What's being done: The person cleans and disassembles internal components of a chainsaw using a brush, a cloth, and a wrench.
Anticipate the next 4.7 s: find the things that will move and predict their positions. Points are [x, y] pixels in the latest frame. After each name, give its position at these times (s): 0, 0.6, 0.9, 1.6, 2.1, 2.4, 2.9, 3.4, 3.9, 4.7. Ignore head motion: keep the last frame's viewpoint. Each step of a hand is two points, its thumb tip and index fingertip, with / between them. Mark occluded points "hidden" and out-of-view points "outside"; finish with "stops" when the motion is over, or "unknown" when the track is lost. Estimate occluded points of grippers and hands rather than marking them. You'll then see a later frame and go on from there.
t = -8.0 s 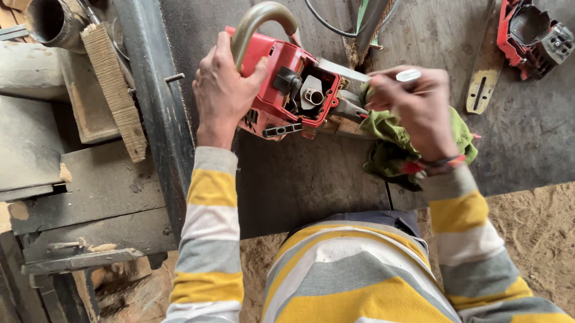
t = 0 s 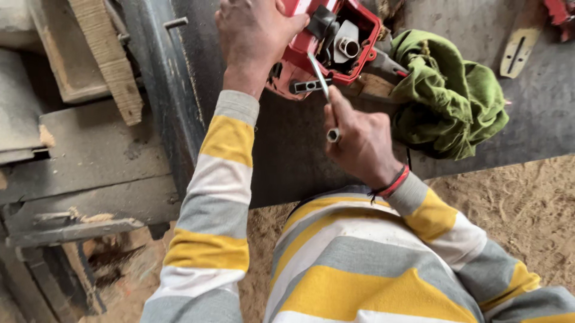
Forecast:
red chainsaw body: [323, 45] [323, 41] [321, 40] [318, 33] [313, 31] [306, 26] stops
metal T-shaped socket wrench: [326, 94] [330, 75] [320, 76] [399, 31] [380, 39] [346, 116] [336, 125] stops
green cloth: [447, 94] [447, 94] [447, 94] [447, 94] [447, 94] [447, 94] [447, 94] [447, 94] [569, 79] [565, 87]
left hand: [305, 15]/[277, 2] [305, 15]/[276, 7] [300, 2]/[274, 5] [314, 0]/outside outside [251, 49]/[219, 27] [283, 108]/[261, 98] [338, 103]/[316, 91] [412, 98]/[417, 81] [462, 113]/[451, 90]
right hand: [335, 118]/[333, 80] [331, 99]/[329, 79] [324, 90]/[322, 72] [400, 32]/[419, 25] [383, 41]/[389, 29] [361, 129]/[341, 116] [360, 137]/[356, 126] [508, 39]/[506, 39] [444, 60]/[437, 59] [562, 83]/[558, 81]

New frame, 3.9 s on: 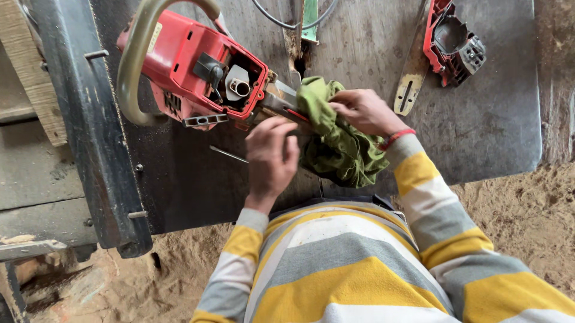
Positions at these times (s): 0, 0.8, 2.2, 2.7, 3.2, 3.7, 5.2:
red chainsaw body: [202, 74] [202, 74] [215, 78] [217, 80] [214, 74] stops
green cloth: [341, 135] [374, 135] [330, 133] stops
red-handled paintbrush: hidden [432, 123] [295, 47] [265, 46] [253, 73] [245, 55] [233, 54]
left hand: [292, 138]/[291, 124] [353, 148]/[342, 129] [177, 14]/[162, 1] [172, 13]/[157, 1] [171, 14]/[154, 11] [169, 19]/[149, 7] [171, 15]/[154, 3]
right hand: [334, 103]/[334, 101] [434, 123]/[431, 121] [274, 36]/[274, 39] [245, 29]/[245, 27] [245, 69]/[254, 87] [225, 39]/[227, 35] [219, 54]/[244, 61]

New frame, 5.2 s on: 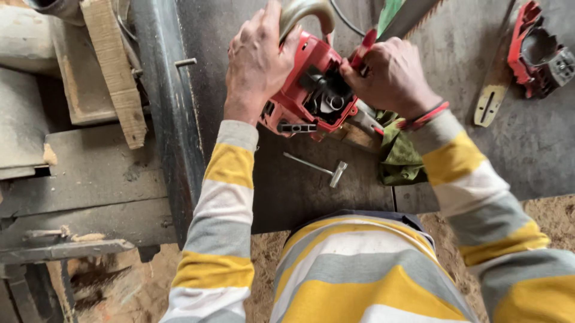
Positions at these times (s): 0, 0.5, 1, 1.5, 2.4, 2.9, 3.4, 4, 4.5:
red-handled paintbrush: [352, 65] [359, 46] [342, 59] [353, 82] [366, 58] [357, 53] [349, 70] [349, 69] [340, 106]
left hand: [300, 26]/[281, 14] [290, 23]/[272, 7] [297, 25]/[278, 12] [290, 24]/[274, 18] [296, 25]/[275, 18] [300, 21]/[279, 16] [293, 22]/[275, 22] stops
right hand: [339, 64]/[360, 71] [358, 64]/[373, 69] [329, 65]/[334, 64] [342, 82]/[340, 98] [353, 46]/[348, 69] [340, 60]/[342, 76] [334, 70]/[351, 84] [339, 72]/[345, 88] [325, 110]/[339, 127]

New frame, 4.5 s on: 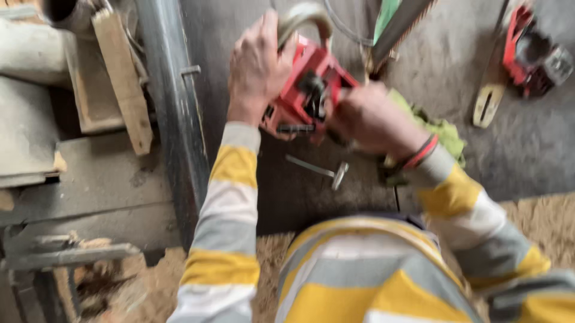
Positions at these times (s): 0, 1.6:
red-handled paintbrush: [337, 108] [316, 112]
left hand: [291, 38]/[273, 35] [280, 16]/[275, 38]
right hand: [323, 112]/[338, 127] [310, 114]/[315, 113]

